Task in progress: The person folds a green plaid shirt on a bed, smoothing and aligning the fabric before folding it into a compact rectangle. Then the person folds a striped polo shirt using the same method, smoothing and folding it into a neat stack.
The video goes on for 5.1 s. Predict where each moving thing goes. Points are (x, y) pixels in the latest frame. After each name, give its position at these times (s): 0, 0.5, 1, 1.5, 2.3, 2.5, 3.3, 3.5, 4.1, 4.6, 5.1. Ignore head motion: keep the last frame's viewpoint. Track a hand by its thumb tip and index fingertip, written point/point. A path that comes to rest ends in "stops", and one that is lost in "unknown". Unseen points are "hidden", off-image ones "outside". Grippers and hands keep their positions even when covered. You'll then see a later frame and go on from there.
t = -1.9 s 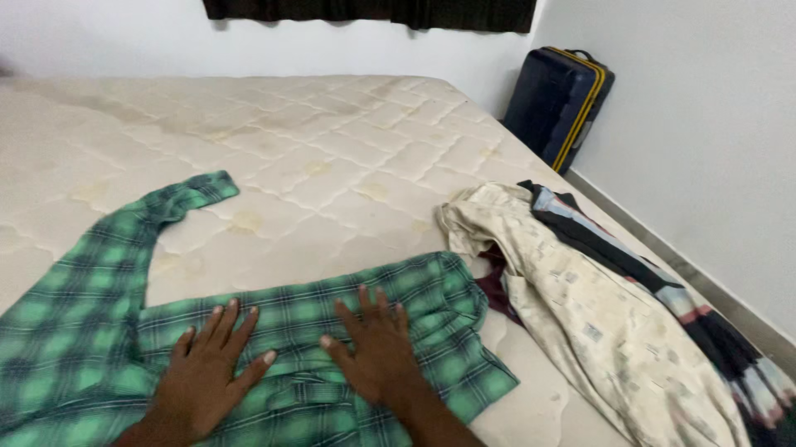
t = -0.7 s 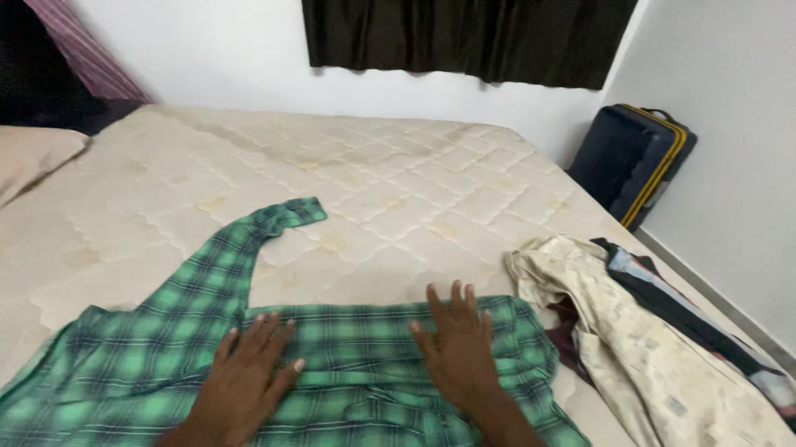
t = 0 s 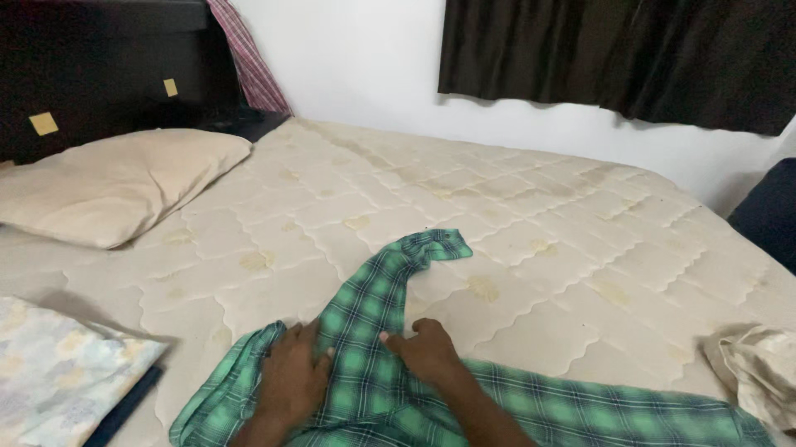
green plaid shirt: (417, 404) (408, 425) (429, 442) outside outside outside outside outside outside outside outside
left hand: (331, 351)/(315, 320) (334, 322)/(331, 317) (369, 369)/(369, 379) (375, 350)/(375, 345) outside/(364, 402) (338, 442)/(329, 432) (328, 387)/(304, 403) (327, 380)/(307, 393) outside/(478, 407) outside/(375, 394) outside/(521, 424)
right hand: (384, 335)/(419, 327) (377, 321)/(383, 329) (391, 325)/(399, 350) (424, 253)/(399, 264) (628, 164)/(590, 167) (709, 172)/(652, 193) (725, 357)/(710, 355) outside outside/(491, 408) outside/(631, 419) outside

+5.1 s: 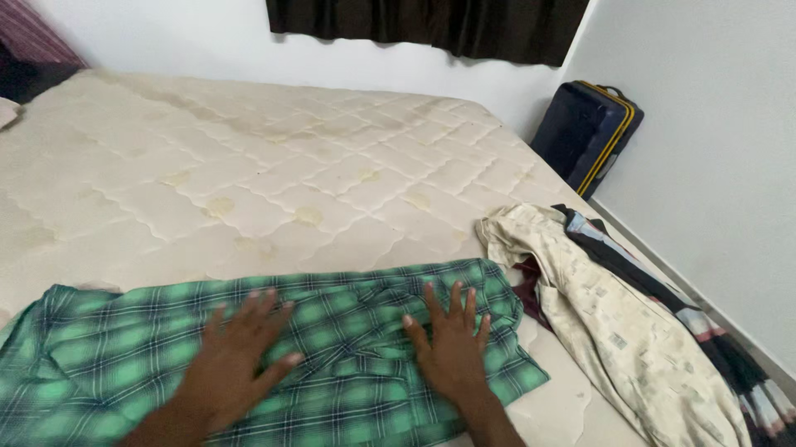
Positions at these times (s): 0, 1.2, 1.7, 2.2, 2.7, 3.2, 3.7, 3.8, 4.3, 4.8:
green plaid shirt: (280, 366) (383, 364) (292, 372) (187, 367) (181, 370) (199, 352) (218, 350) (213, 356) (208, 369) (210, 379)
left hand: (292, 358)/(286, 304) (446, 286)/(461, 281) (386, 266)/(393, 242) (310, 274)/(300, 278) (298, 291)/(281, 270) (364, 301)/(356, 264) (379, 306)/(376, 271) (377, 300)/(369, 266) (354, 317)/(348, 279) (425, 325)/(370, 291)
right hand: (407, 321)/(431, 288) (491, 357)/(504, 351) (396, 385)/(417, 329) (305, 421)/(294, 414) (309, 413)/(308, 390) (334, 380)/(370, 331) (317, 378)/(328, 353) (282, 406)/(296, 383) (330, 416)/(372, 360) (397, 376)/(424, 358)

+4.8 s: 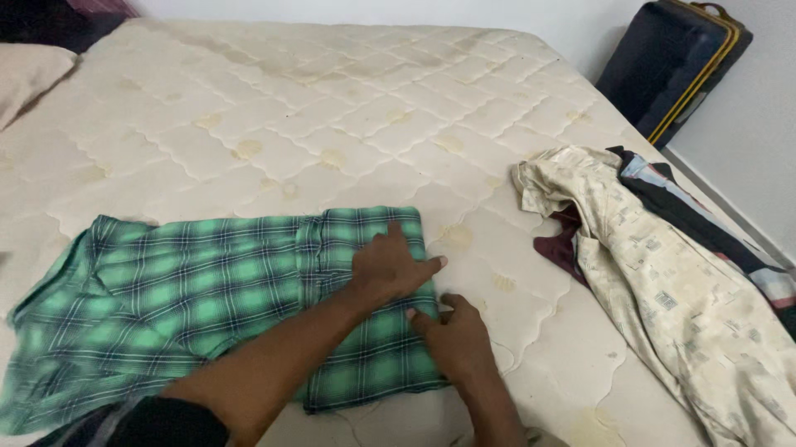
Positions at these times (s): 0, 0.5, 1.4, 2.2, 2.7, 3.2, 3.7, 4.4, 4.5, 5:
green plaid shirt: (230, 304) (229, 303) (296, 302) (214, 296) (211, 319) (227, 308) (224, 305) (239, 307) (238, 310) (233, 308)
left hand: (444, 267)/(390, 232) (427, 258)/(409, 244) (384, 181)/(422, 195) (104, 255)/(159, 238) (163, 266)/(194, 281) (176, 313)/(178, 310) (158, 304)/(171, 308) (166, 304)/(180, 301) (171, 304)/(172, 302) (223, 307)/(213, 253)
right hand: (410, 315)/(444, 301) (409, 308)/(425, 277) (463, 200)/(416, 197) (115, 274)/(164, 232) (182, 340)/(217, 288) (177, 435)/(182, 370) (206, 397)/(198, 377) (244, 370)/(224, 352) (233, 393)/(206, 372) (213, 307)/(237, 264)

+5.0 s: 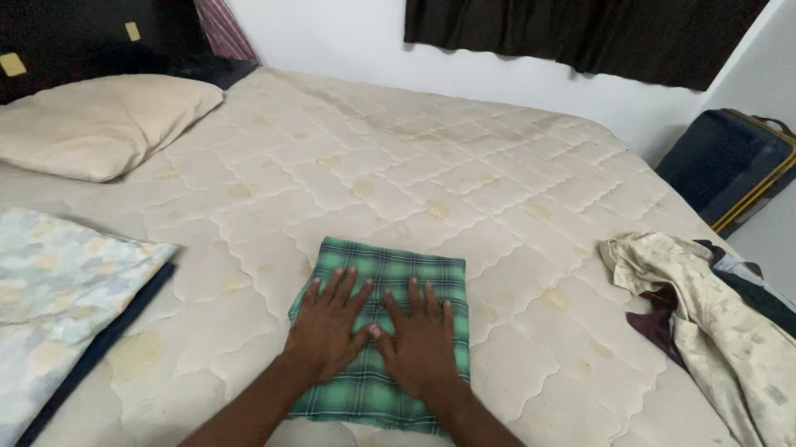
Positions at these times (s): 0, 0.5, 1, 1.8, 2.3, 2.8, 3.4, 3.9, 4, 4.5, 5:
green plaid shirt: (383, 333) (382, 334) (386, 318) (423, 342) (413, 319) (417, 309) (418, 342) (418, 345) (419, 346) (427, 353) (422, 345)
left hand: (376, 330)/(367, 281) (379, 319)/(352, 278) (391, 271)/(358, 288) (340, 311)/(368, 337) (353, 313)/(323, 296) (352, 291)/(341, 290) (360, 282)/(355, 287) (366, 283)/(366, 290) (367, 277)/(369, 280) (361, 283)/(343, 263) (385, 261)/(382, 241)
right hand: (374, 329)/(389, 294) (422, 316)/(461, 283) (415, 286)/(414, 258) (424, 428)/(429, 358) (472, 328)/(506, 303) (486, 327)/(495, 334) (498, 310)/(504, 326) (497, 315)/(497, 329) (500, 313)/(495, 320) (498, 309)/(531, 280) (511, 292)/(513, 287)

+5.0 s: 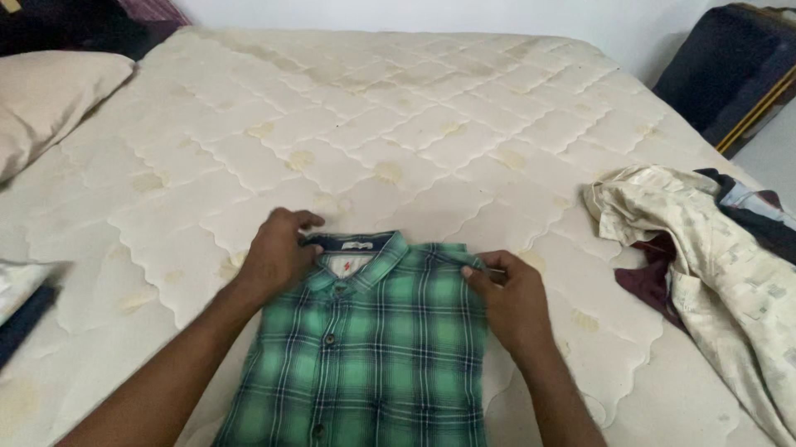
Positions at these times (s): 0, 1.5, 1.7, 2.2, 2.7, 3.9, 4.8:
green plaid shirt: (367, 348) (367, 332) (360, 328) (358, 321) (355, 323) (177, 401) outside
left hand: (318, 251)/(315, 225) (321, 330)/(289, 278) (328, 312)/(292, 264) (300, 287)/(274, 261) (287, 278)/(281, 267) (99, 331)/(117, 307) outside
right hand: (466, 272)/(471, 265) (416, 292)/(455, 255) (380, 303)/(416, 252) (403, 285)/(428, 251) (417, 283)/(414, 265) (297, 303)/(321, 268) outside

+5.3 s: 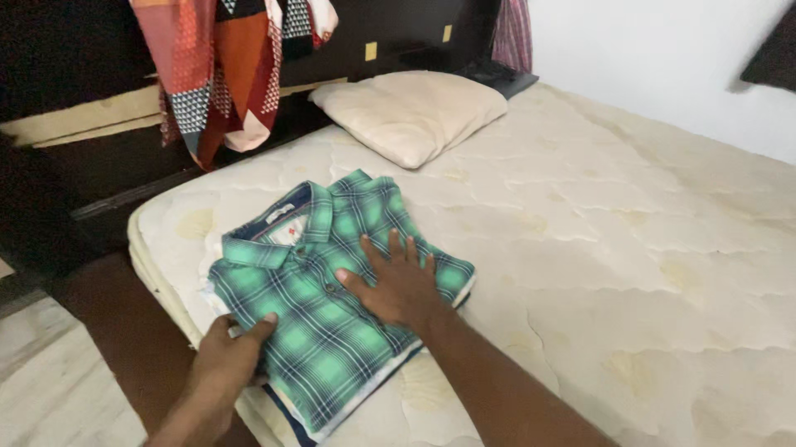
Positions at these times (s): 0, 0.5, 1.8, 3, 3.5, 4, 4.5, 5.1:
green plaid shirt: (336, 296) (356, 290) (365, 293) (579, 401) hidden hidden hidden hidden
left hand: (271, 314)/(248, 323) (234, 261)/(228, 267) (364, 292)/(347, 247) outside outside outside outside outside
right hand: (332, 273)/(364, 234) (321, 331)/(354, 265) (330, 348)/(363, 275) outside unknown

